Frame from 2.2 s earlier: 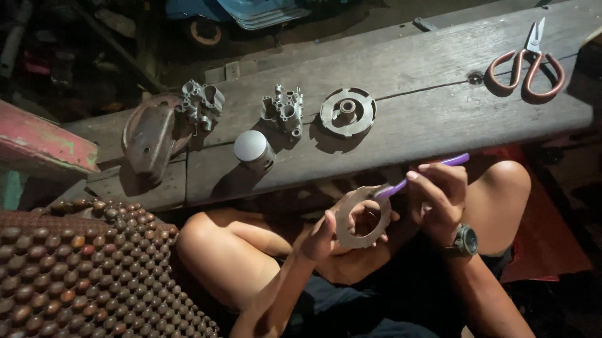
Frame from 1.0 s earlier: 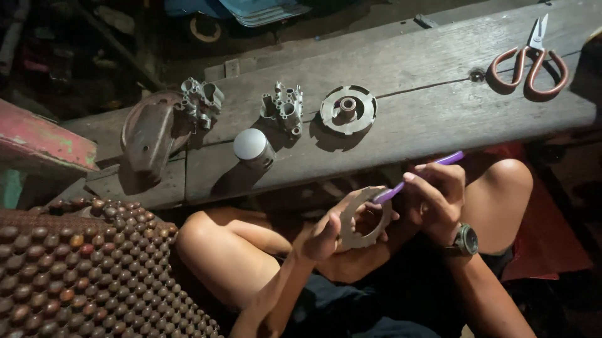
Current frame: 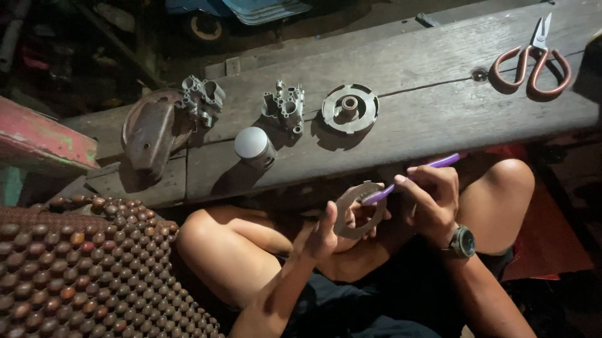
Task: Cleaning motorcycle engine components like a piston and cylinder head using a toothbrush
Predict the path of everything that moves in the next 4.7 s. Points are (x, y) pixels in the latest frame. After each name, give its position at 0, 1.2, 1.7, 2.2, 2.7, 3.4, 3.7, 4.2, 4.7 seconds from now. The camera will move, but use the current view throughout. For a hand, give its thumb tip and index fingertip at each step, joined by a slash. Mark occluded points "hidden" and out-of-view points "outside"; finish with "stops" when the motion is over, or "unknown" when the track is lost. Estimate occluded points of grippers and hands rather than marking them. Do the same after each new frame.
flat metal clutch plate ring: (359, 210) (363, 211) (361, 213) (364, 217) (368, 220) stops
left hand: (323, 201)/(373, 183) (335, 211)/(376, 181) (334, 216)/(379, 187) (336, 219)/(381, 186) (343, 219)/(384, 200) (345, 220)/(383, 194) (351, 222)/(386, 195) (345, 221)/(380, 189) (345, 221)/(380, 190)
right hand: (395, 188)/(395, 177) (407, 181)/(393, 176) (396, 203)/(392, 178) (401, 216)/(397, 176) (407, 220)/(401, 179) (399, 217)/(393, 184) (394, 221)/(392, 186) (397, 200)/(392, 183) (399, 197)/(391, 184)

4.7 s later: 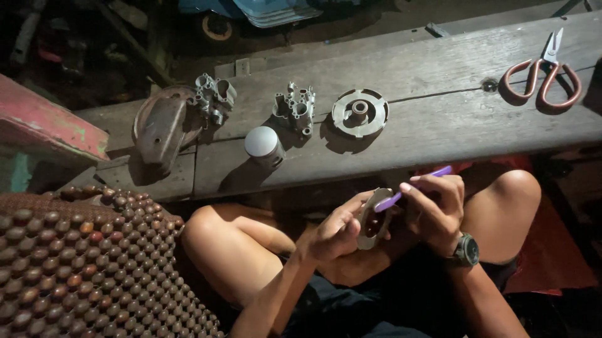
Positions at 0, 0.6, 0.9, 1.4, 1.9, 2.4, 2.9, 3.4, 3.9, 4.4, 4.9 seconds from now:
purple toothbrush: (411, 188) (412, 187) (411, 187) (409, 190) (405, 194) (409, 189) (410, 186) (406, 191) (416, 185) (433, 179) (483, 156)
flat metal clutch plate ring: (374, 219) (374, 220) (373, 219) (376, 221) (374, 221) (370, 220) (372, 223) (373, 222) (368, 219) (343, 205) (381, 109)
left hand: (351, 219)/(387, 191) (353, 222)/(387, 187) (350, 225)/(384, 185) (356, 228)/(389, 187) (354, 223)/(390, 191) (350, 223)/(385, 188) (348, 221)/(384, 186) (354, 220)/(385, 184) (349, 233)/(380, 181) (311, 190)/(359, 164) (398, 140)/(387, 72)
right hand: (405, 198)/(399, 185) (407, 221)/(402, 185) (405, 225)/(400, 182) (404, 227)/(399, 187) (404, 233)/(395, 191) (404, 200)/(398, 185) (397, 214)/(400, 182) (399, 226)/(396, 188) (416, 195)/(414, 175) (432, 194)/(435, 168) (493, 164)/(498, 143)

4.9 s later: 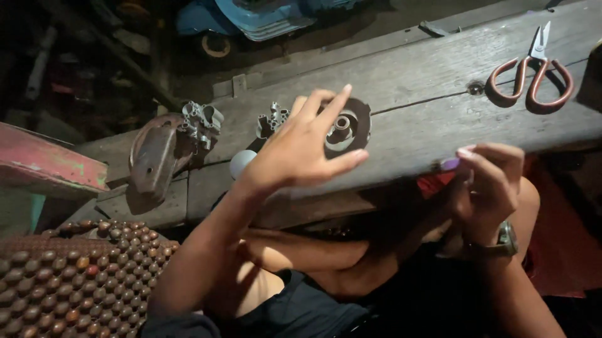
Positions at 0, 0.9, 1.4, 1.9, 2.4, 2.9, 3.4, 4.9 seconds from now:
purple toothbrush: (451, 164) (442, 170) (442, 168) (442, 167) (441, 166) (443, 168) (442, 166) (438, 161)
left hand: (360, 155)/(347, 88) (362, 142)/(354, 97) (362, 144)/(353, 101) (333, 165)/(358, 100) (339, 158)/(364, 102) (337, 158)/(364, 109) (345, 137)/(342, 105) (347, 145)/(345, 117)
right hand: (463, 172)/(462, 151) (451, 173)/(453, 162) (456, 177)/(453, 162) (456, 174)/(455, 162) (455, 176)/(453, 161) (457, 178)/(455, 162) (456, 175)/(453, 162) (446, 170)/(444, 160)

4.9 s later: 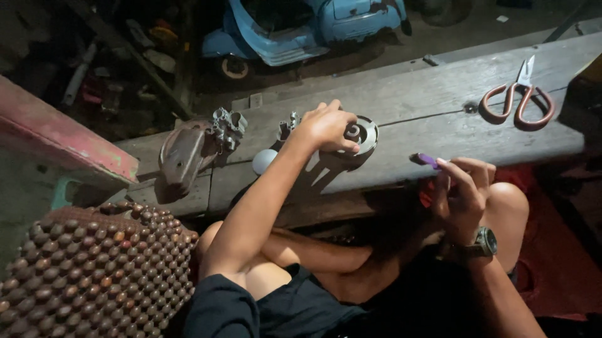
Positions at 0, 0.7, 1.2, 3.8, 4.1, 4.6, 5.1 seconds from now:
purple toothbrush: (433, 163) (429, 160) (368, 122) (369, 130) (369, 128) (382, 128) (379, 125)
left hand: (354, 150)/(353, 126) (284, 122)/(291, 97) (351, 186)/(336, 153) (169, 283)/(291, 181) (239, 165)/(228, 139) (284, 171)/(248, 148) (280, 168)/(242, 146)
right hand: (440, 173)/(438, 162) (439, 174)/(440, 161) (375, 132)/(371, 122) (381, 128)/(373, 122) (378, 129)/(371, 122) (382, 134)/(369, 112) (381, 131)/(368, 111)

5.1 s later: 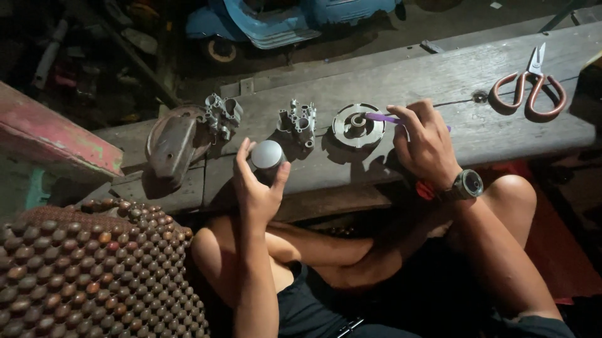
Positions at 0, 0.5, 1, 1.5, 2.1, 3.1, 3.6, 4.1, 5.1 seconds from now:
purple toothbrush: (397, 120) (401, 122) (403, 123) (402, 122) (404, 122) (405, 123) (385, 150) (382, 155) (381, 160)
silver piston: (268, 160) (273, 162) (278, 164) (278, 164) (278, 164) (331, 159) (328, 173) (329, 178) (318, 190)
grey metal carburetor body: (297, 124) (302, 124) (295, 121) (265, 118) (262, 125) stops
left hand: (290, 165)/(248, 141) (327, 132)/(295, 94) (313, 127)/(291, 98) (277, 128)/(261, 94) (277, 124)/(252, 101) (339, 173)/(323, 132) (325, 184)/(321, 140) (310, 181)/(324, 145) (298, 189)/(325, 153)
right hand: (399, 127)/(387, 105) (403, 129)/(392, 110) (405, 128)/(393, 112) (406, 127)/(395, 112) (408, 128)/(397, 111) (415, 128)/(407, 108) (395, 147)/(388, 136) (393, 151)/(386, 140) (392, 153)/(384, 144)

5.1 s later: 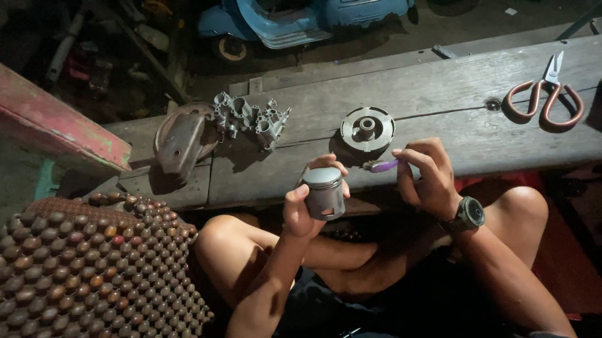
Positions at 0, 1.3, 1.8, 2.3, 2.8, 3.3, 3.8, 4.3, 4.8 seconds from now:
purple toothbrush: (390, 164) (390, 166) (390, 167) (391, 168) (388, 169) (389, 170) (389, 172) (387, 170) (379, 171)
silver piston: (325, 192) (333, 188) (330, 190) (329, 189) (329, 191) (328, 192) (330, 190) (335, 185) (336, 186)
left hand: (304, 191)/(332, 155) (312, 184)/(330, 153) (306, 183)/(330, 154) (306, 184)/(327, 155) (306, 182)/(330, 156) (302, 181)/(329, 156) (302, 181)/(328, 154) (316, 178)/(324, 152) (316, 180)/(330, 155)
right hand: (401, 157)/(394, 149) (401, 158)/(393, 152) (402, 159)/(394, 152) (403, 158)/(394, 152) (400, 160)/(391, 154) (401, 161)/(392, 155) (401, 162)/(391, 155) (394, 165)/(384, 157) (382, 171)/(372, 161)

